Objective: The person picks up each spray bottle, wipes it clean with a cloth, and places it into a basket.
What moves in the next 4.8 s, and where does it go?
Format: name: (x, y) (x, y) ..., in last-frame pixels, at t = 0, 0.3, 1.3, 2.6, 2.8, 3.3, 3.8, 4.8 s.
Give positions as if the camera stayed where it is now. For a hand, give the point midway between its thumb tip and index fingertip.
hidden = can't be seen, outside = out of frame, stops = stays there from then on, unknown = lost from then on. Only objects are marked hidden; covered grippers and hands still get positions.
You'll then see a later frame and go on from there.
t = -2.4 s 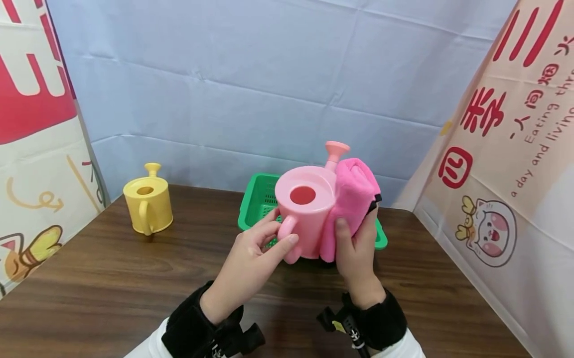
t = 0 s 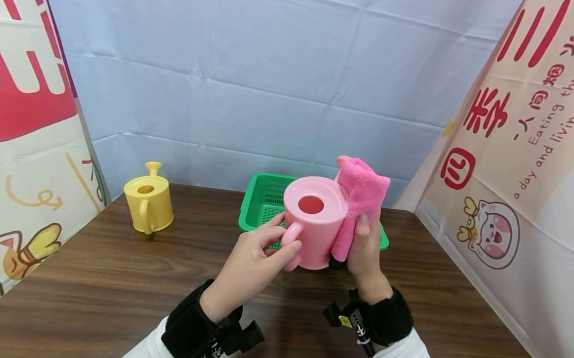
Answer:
pink watering can: (315, 219) (302, 210) (314, 217) (310, 206) (312, 206) (297, 194) (298, 193) (295, 202)
pink cloth with black trim: (361, 199) (343, 200) (362, 198) (358, 201) (363, 199) (338, 205) (340, 211) (342, 203)
left hand: (304, 248) (302, 239) (306, 244) (301, 235) (302, 234) (295, 222) (292, 234) (283, 242)
right hand: (364, 200) (346, 206) (367, 198) (358, 208) (364, 202) (338, 212) (339, 216) (345, 209)

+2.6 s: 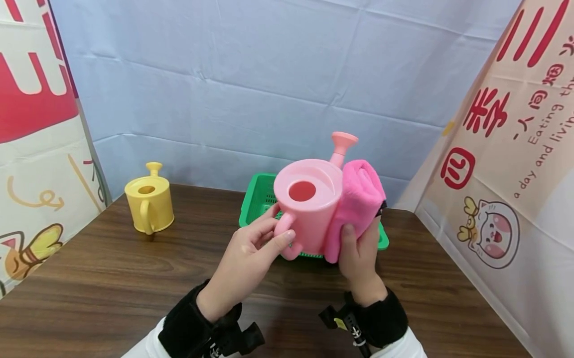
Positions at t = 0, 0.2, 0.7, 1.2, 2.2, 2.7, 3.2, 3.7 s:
pink watering can: (309, 206) (312, 206) (297, 194) (298, 193) (294, 202) (260, 204) (287, 204) (278, 198)
pink cloth with black trim: (358, 201) (362, 199) (337, 205) (339, 211) (341, 202) (289, 227) (338, 210) (322, 212)
left hand: (301, 234) (301, 233) (295, 222) (292, 234) (282, 242) (291, 238) (293, 249) (290, 241)
right hand: (357, 208) (364, 202) (338, 211) (339, 216) (345, 209) (304, 231) (346, 212) (335, 217)

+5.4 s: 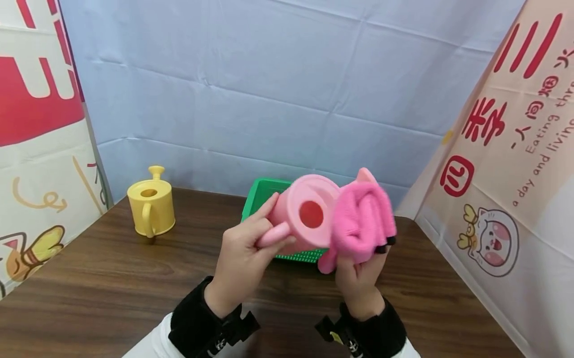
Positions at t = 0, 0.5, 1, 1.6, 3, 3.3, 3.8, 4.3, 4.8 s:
pink watering can: (305, 212) (292, 206) (305, 222) (296, 213) (312, 235) (308, 227) (302, 214) (309, 224) (298, 214)
pink cloth with black trim: hidden (340, 214) (370, 199) (348, 211) (375, 202) (382, 202) (369, 205) (366, 208) (350, 217)
left hand: (292, 243) (275, 214) (287, 217) (278, 219) (297, 227) (291, 222) (276, 223) (285, 231) (273, 219)

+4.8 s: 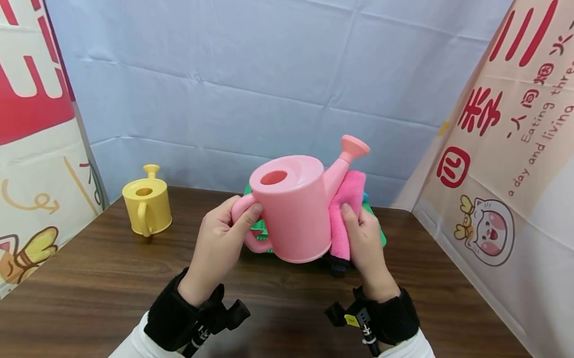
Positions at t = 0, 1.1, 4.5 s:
pink watering can: (293, 209) (286, 206) (308, 230)
pink cloth with black trim: (346, 211) (331, 227) (386, 207)
left hand: (268, 215) (264, 212) (276, 231)
right hand: (349, 213) (337, 224) (399, 196)

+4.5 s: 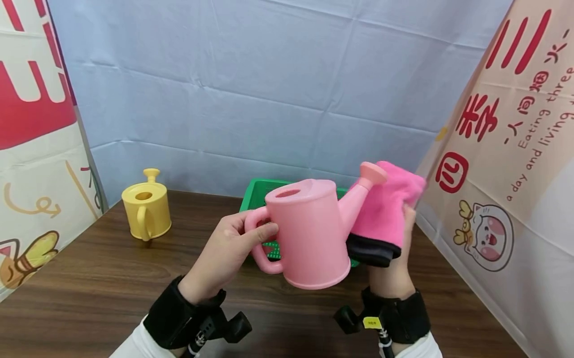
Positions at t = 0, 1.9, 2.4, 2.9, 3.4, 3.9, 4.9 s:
pink watering can: (308, 234) (313, 239) (320, 245) (291, 206) (296, 235) (297, 244) (299, 252)
pink cloth with black trim: (386, 211) hidden (418, 211) (363, 220) (321, 227) (309, 218) (306, 221)
left hand: (276, 235) (289, 250) (293, 263) (296, 254) (297, 257) (308, 260) (301, 269)

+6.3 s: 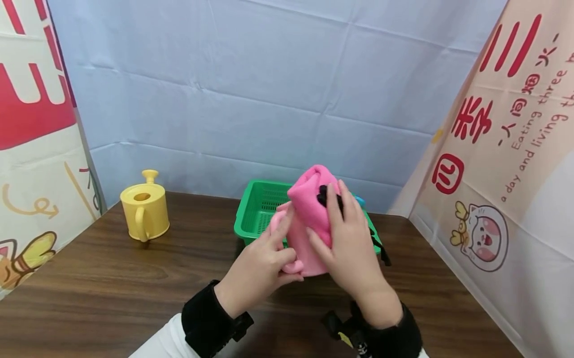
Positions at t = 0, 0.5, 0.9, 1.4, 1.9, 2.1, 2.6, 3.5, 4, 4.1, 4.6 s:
pink watering can: (304, 246) (286, 244) (314, 245) (286, 220) (294, 214) (285, 197) (290, 210) (295, 197) (296, 259) (301, 262) (307, 252)
pink cloth with black trim: (314, 201) (295, 205) (338, 205) (309, 200) (330, 199) (340, 195) (335, 202) (290, 216) (298, 217) (301, 218) (317, 205)
left hand: (302, 274) (296, 262) (305, 276) (288, 258) (290, 256) (286, 249) (286, 251) (292, 256) (307, 260) (307, 267) (296, 278)
right hand: (323, 209) (305, 214) (347, 193) (321, 204) (341, 195) (346, 195) (342, 202) (293, 232) (304, 222) (312, 219) (328, 205)

